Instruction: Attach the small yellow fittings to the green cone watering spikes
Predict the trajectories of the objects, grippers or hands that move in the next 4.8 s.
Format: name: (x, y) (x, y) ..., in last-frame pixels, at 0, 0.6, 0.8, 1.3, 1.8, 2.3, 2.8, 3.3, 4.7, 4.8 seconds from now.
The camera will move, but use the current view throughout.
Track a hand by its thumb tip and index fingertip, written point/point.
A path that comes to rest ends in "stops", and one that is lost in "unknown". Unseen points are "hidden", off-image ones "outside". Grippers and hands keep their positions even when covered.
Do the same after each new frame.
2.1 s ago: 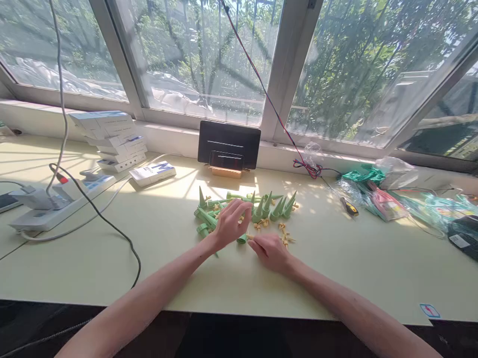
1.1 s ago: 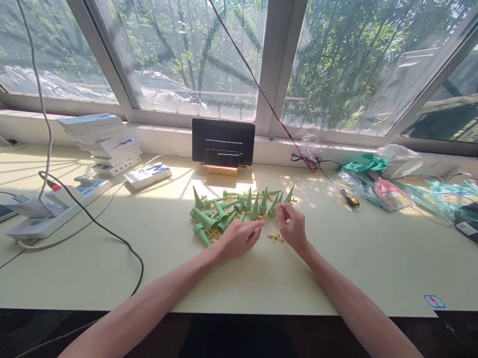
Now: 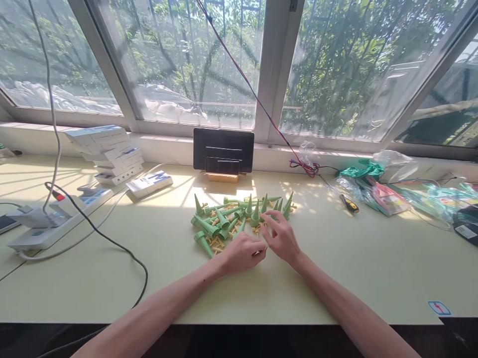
green cone watering spike: hidden hidden hidden hidden hidden hidden (254, 216) (254, 221) (273, 239) (272, 240)
left hand: (262, 248)/(253, 258) (260, 249)/(253, 259) (260, 248)/(253, 258) (263, 243)/(254, 254) (258, 230)/(258, 236) (258, 230)/(259, 232) (256, 226)/(253, 213) (257, 228)/(257, 216) (268, 248)/(272, 240) (267, 249)/(272, 240)
right hand: (264, 226)/(259, 217) (261, 229)/(252, 217) (261, 229)/(251, 217) (265, 226)/(252, 214) (264, 225)/(253, 211) (264, 222)/(253, 206) (267, 226)/(258, 211) (266, 229)/(254, 215) (281, 221)/(279, 223) (281, 224)/(280, 228)

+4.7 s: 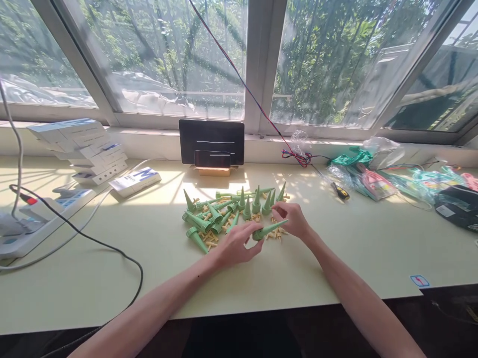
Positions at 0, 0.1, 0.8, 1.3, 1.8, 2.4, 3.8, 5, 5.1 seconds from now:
green cone watering spike: (266, 231) (265, 231) (268, 236) (264, 228) (248, 209) (249, 208) (247, 205) (254, 211) (255, 211)
left hand: (261, 240)/(265, 231) (260, 240)/(265, 232) (262, 246)/(267, 240) (262, 238)/(264, 230) (253, 218)/(249, 211) (253, 218)/(252, 210) (252, 216)/(253, 208) stops
right hand: (274, 212)/(273, 215) (274, 215)/(273, 219) (274, 232)/(273, 236) (266, 227)/(267, 231) (262, 219)/(263, 221) (262, 218)/(261, 219) stops

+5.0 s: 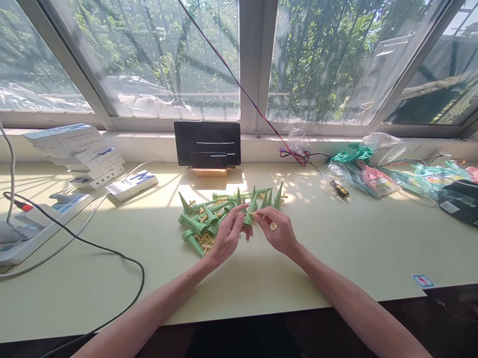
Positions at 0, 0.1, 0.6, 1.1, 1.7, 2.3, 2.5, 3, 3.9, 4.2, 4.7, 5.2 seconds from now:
left hand: (246, 215)/(251, 207) (247, 215)/(252, 208) (250, 219)/(250, 209) (246, 215)/(248, 206) (246, 219)/(247, 206) (249, 223)/(250, 208) (248, 222)/(250, 208) (248, 223)/(248, 207) (251, 224)/(249, 209) (250, 221)/(250, 208) (252, 224)/(251, 211) (253, 226)/(252, 213)
right hand: (258, 218)/(255, 219) (258, 218)/(255, 219) (258, 218)/(255, 220) (258, 218)/(255, 221) (258, 219)/(253, 219) (259, 216)/(255, 218) (258, 216)/(256, 219) (259, 216)/(257, 220) (260, 214)/(262, 227) (258, 216)/(259, 226) (261, 214)/(264, 232) (260, 214)/(262, 232)

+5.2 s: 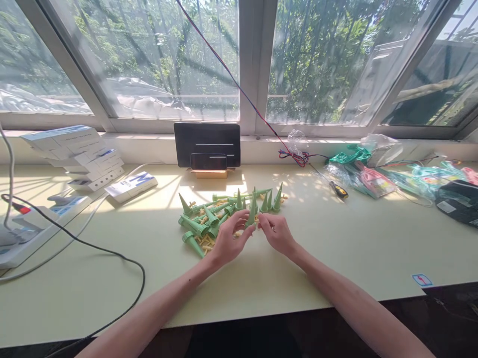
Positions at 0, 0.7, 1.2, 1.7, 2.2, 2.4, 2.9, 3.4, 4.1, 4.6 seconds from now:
left hand: (254, 227)/(252, 214) (252, 225)/(250, 211) (251, 225)/(253, 215) (253, 224)/(250, 213) (251, 225)/(253, 218) (252, 222)/(250, 212) (253, 226)/(251, 211) (252, 227)/(253, 214) (252, 227)/(260, 218) (247, 218)/(248, 212)

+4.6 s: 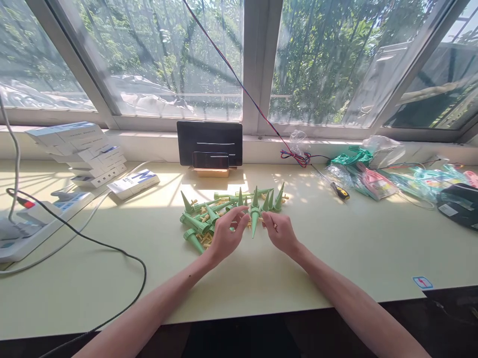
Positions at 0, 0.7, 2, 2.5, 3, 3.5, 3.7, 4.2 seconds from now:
left hand: (248, 216)/(250, 211) (254, 223)/(254, 211) (251, 218)/(257, 221) (251, 227)/(261, 220) (254, 225)/(256, 222) (254, 226)/(262, 220) (255, 226)/(259, 214) (253, 220)/(252, 215)

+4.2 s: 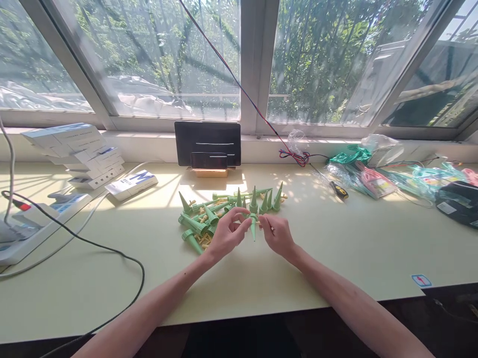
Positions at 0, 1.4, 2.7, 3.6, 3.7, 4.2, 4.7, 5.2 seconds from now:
left hand: (252, 220)/(251, 215) (250, 217)/(253, 216) (256, 231)/(257, 217) (253, 227)/(255, 227) (254, 227)/(254, 228) (255, 222)/(253, 235) (259, 231)/(260, 220) (258, 232)/(262, 221)

